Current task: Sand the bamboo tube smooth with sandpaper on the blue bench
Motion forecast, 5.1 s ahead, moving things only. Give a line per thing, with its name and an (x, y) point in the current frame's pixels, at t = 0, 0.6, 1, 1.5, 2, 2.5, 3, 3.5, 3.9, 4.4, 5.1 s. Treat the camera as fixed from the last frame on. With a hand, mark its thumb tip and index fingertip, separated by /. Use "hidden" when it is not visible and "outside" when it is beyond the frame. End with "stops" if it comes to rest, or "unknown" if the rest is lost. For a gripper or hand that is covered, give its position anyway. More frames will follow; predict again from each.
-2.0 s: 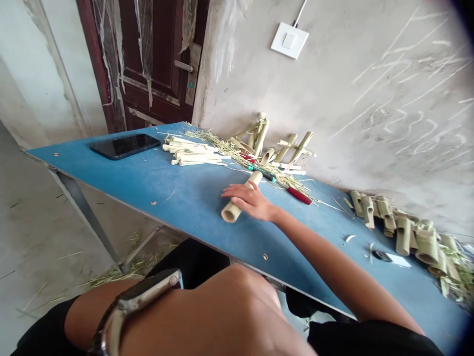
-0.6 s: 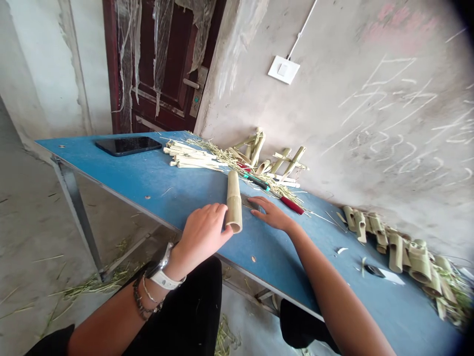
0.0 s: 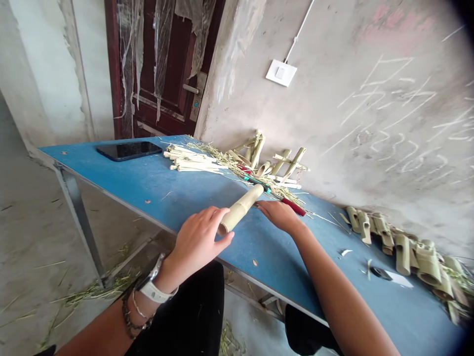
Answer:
dark folded sandpaper: hidden (265, 193) (256, 203) (249, 211) (251, 209) (255, 210) (257, 209) (258, 205) (256, 205) (255, 202) (242, 205)
left hand: (229, 230)/(229, 214) (228, 232)/(236, 213) (227, 232)/(235, 218) stops
right hand: (261, 206)/(256, 204) (273, 197)/(266, 196) (258, 209)/(249, 189) (253, 216)/(236, 200) (249, 211)/(238, 201) (255, 212)/(240, 205) (251, 214)/(240, 202) (254, 211)/(245, 194) (251, 209)/(244, 196) (251, 205)/(243, 196) (240, 214)/(235, 195)

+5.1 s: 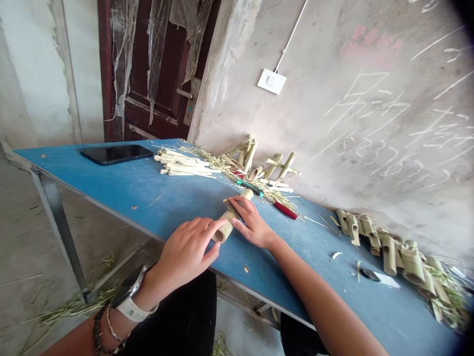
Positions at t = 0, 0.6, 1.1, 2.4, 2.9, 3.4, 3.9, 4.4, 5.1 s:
hollow bamboo tube: (233, 216) (233, 215) (233, 213) hidden hidden (236, 205) stops
dark folded sandpaper: (233, 211) (234, 208) (235, 207) (248, 201) (234, 213) (232, 214) (238, 207) (243, 205) (240, 210)
right hand: (231, 220)/(226, 200) (232, 219)/(228, 198) (233, 216)/(228, 198) (256, 210)/(239, 195) (247, 216)/(228, 202) (242, 220)/(225, 204) (247, 217)/(232, 200) (254, 212)/(239, 198) (248, 214)/(232, 200)

